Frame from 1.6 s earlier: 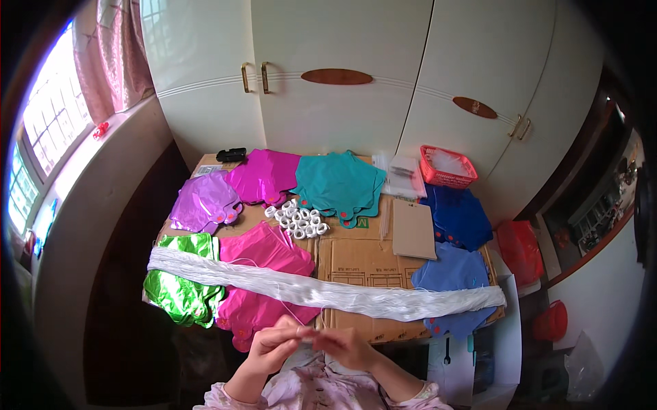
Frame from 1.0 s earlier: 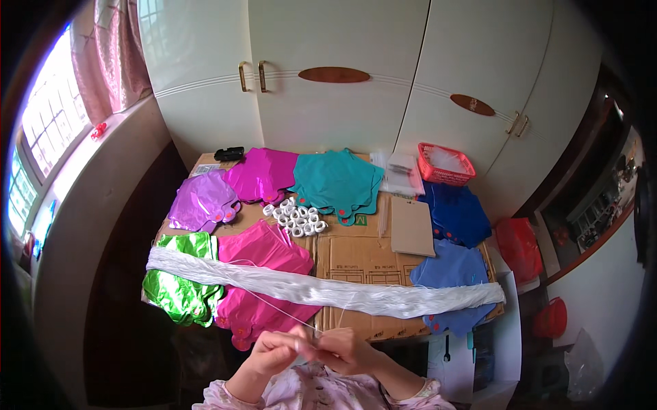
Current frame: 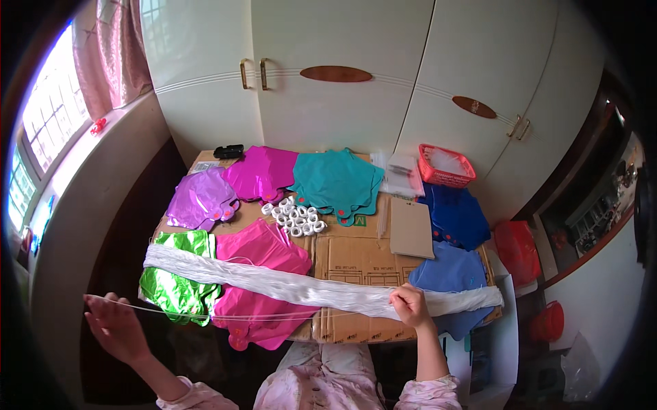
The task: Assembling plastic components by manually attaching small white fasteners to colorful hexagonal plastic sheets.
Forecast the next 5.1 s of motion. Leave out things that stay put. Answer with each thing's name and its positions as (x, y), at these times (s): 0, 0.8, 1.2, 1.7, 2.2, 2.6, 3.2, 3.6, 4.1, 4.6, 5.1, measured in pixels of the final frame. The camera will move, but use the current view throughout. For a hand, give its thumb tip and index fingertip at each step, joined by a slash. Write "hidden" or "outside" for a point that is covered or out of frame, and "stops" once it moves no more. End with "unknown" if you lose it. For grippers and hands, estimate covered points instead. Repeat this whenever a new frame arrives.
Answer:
single white ribbon strand: (246, 317) (303, 346) (317, 350) (316, 334) (311, 355) (311, 337) (295, 355) (290, 335) (311, 357) (298, 327) (317, 354)
left hand: (91, 314)/(88, 295) (274, 346)/(294, 343) (306, 354)/(314, 360) (311, 338)/(320, 329) (301, 367)/(315, 363) (307, 350)/(314, 343) (281, 354)/(292, 363) (277, 336)/(287, 344) (302, 364)/(307, 362) (299, 341)/(309, 337) (308, 360)/(317, 358)
right hand: (393, 297)/(393, 301) (315, 357)/(305, 348) (328, 342)/(326, 338) (323, 362)/(321, 358) (325, 351)/(323, 347) (324, 355)/(323, 353) (314, 345)/(317, 345) (317, 356)/(319, 354) (324, 353)/(328, 353) (316, 361)/(317, 357) (320, 341)/(319, 340)

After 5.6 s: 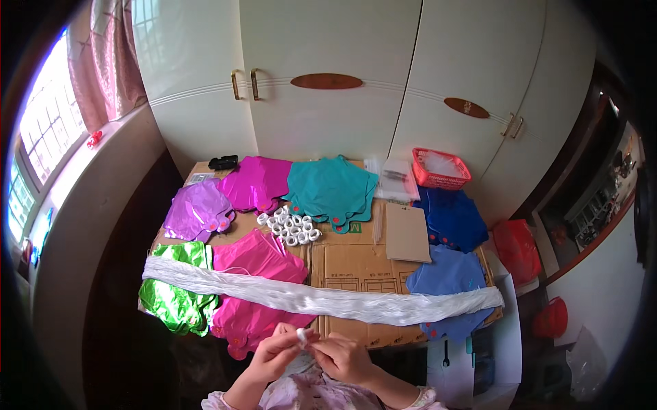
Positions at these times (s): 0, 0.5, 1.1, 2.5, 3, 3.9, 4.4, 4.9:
single white ribbon strand: (302, 336) (306, 329) (310, 335) (319, 356) (312, 344) (318, 228) stops
left hand: (300, 346)/(312, 334) (307, 339)/(314, 329) (308, 344)/(318, 338) (318, 363)/(320, 363) (311, 349)/(302, 338) (260, 334)/(257, 331) (238, 295)/(249, 266) (227, 293)/(227, 280)
right hand: (314, 350)/(313, 344) (336, 327)/(334, 323) (312, 337)/(310, 327) (325, 358)/(324, 351) (321, 347)/(320, 341) (323, 230)/(321, 227) (378, 322)/(368, 285) (382, 314)/(380, 306)

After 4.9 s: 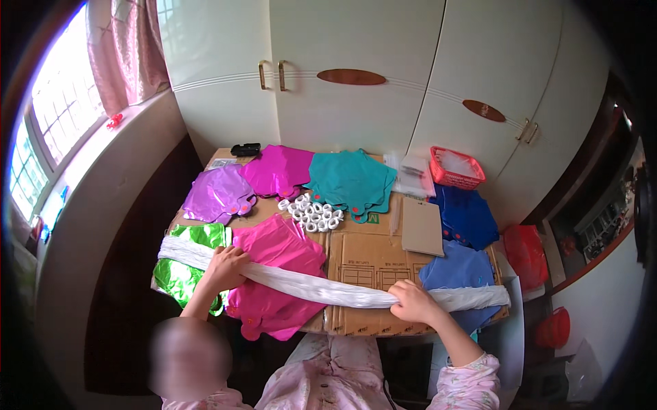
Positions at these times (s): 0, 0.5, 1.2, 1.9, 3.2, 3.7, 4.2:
long bundle of white ribbons: (324, 291) (339, 274) (310, 375) (351, 381) (321, 383) (313, 388) (308, 384)
left hand: (244, 276)/(245, 262) (190, 236)/(195, 226) (103, 297)/(105, 289) (117, 315)/(128, 305) (212, 361)/(208, 359) (228, 342)/(224, 341) (229, 340)/(224, 337)
right hand: (394, 303)/(392, 296) (433, 288)/(431, 274) (481, 345)/(488, 344) (519, 328)/(521, 329) (424, 397)/(425, 396) outside/(409, 408) (436, 330)/(440, 332)

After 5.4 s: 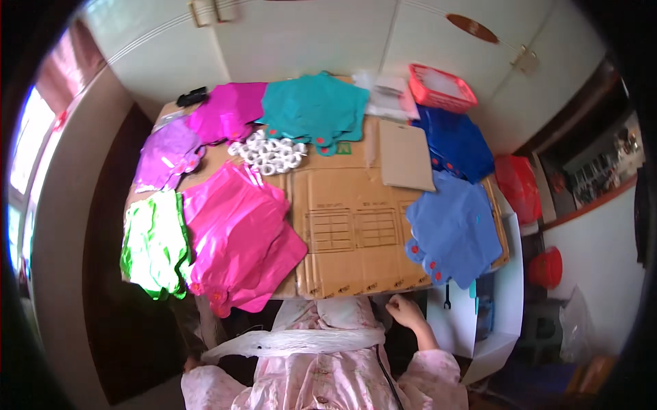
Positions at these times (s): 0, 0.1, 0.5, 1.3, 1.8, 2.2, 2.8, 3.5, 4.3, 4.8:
long bundle of white ribbons: (303, 341) (307, 340) (322, 327) stops
pink foil balloon sheet: (236, 228) (236, 228) (236, 228) (238, 230) (228, 249) (238, 244) (241, 257) (355, 192) (347, 223) (421, 178)
left hand: (206, 351)/(201, 348) (210, 350)/(204, 346) (252, 334)/(254, 328) (196, 260)/(187, 234) (190, 260)/(202, 247) (221, 284)/(228, 286) (220, 281)/(223, 285) (195, 266)/(199, 274) (290, 276)/(299, 270) (208, 276)/(205, 271)
right hand: (388, 306)/(392, 304) (377, 318)/(378, 310) (240, 303)/(231, 281) (227, 260)/(229, 257) (252, 261)/(250, 254) (238, 315)/(227, 295) (255, 286)/(254, 284) (362, 242)/(363, 230) (383, 222)/(374, 223) (461, 236)/(451, 225)

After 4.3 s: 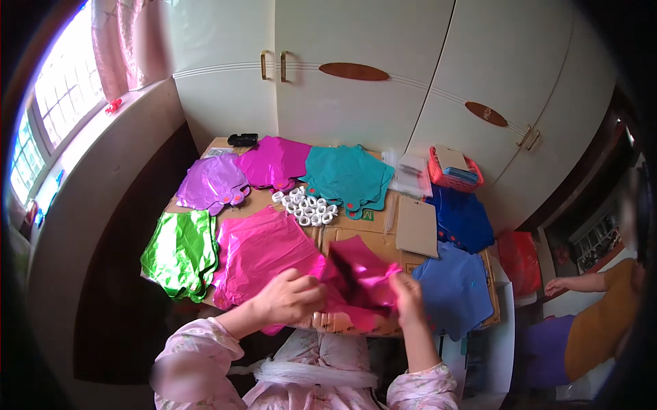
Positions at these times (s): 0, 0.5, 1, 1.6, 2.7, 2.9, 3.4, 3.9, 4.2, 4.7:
pink foil balloon sheet: (363, 274) (426, 239) (355, 275) (379, 265) stops
light blue foil balloon sheet: (455, 288) (455, 288) (455, 288) (455, 288) (460, 288) (462, 285) (456, 283) (549, 279) (495, 201) (477, 222)
left hand: (312, 306)/(321, 302) (231, 297)/(230, 291) (268, 293)/(277, 266) (287, 287)/(288, 253) (410, 303)/(424, 292) (415, 301)/(431, 287) (419, 302)/(427, 299) (416, 303)/(420, 298) (420, 306)/(422, 301) (417, 314)/(422, 296)
right hand: (393, 276)/(385, 277) (453, 285)/(446, 278) (349, 328)/(348, 302) (366, 311)/(383, 285) (435, 302)/(437, 296) (433, 297)/(440, 298) (442, 299)/(450, 296) (570, 240)/(569, 235) (483, 220)/(476, 218) (445, 224)/(446, 224)

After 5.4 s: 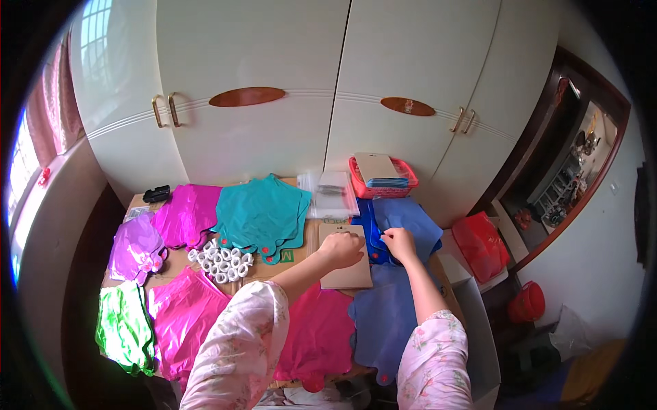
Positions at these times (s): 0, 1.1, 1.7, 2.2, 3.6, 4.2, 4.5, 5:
light blue foil balloon sheet: (409, 224) (479, 247) (390, 206) (270, 159) (251, 192) (310, 143) (350, 114) (183, 182)
dark blue foil balloon sheet: (370, 231) (475, 220) (371, 183) (218, 186) (209, 208) (360, 92) (270, 87) (153, 190)
teal foil balloon sheet: (262, 214) (262, 214) (262, 214) (262, 214) (256, 229) (361, 142) (320, 148) (169, 194)
left hand: (360, 254)/(358, 246) (378, 258)/(382, 247) (369, 257)/(369, 235) (232, 245)/(228, 235) (233, 248)/(237, 240) (233, 246)/(237, 238) (232, 246)/(235, 235) (219, 250)/(217, 246)
right hand: (383, 237)/(385, 235) (509, 208)/(507, 206) (414, 129)/(405, 129) (253, 205)/(256, 206) (254, 222)/(263, 226) (391, 117)/(386, 121) (310, 112)/(308, 105) (192, 222)/(193, 221)

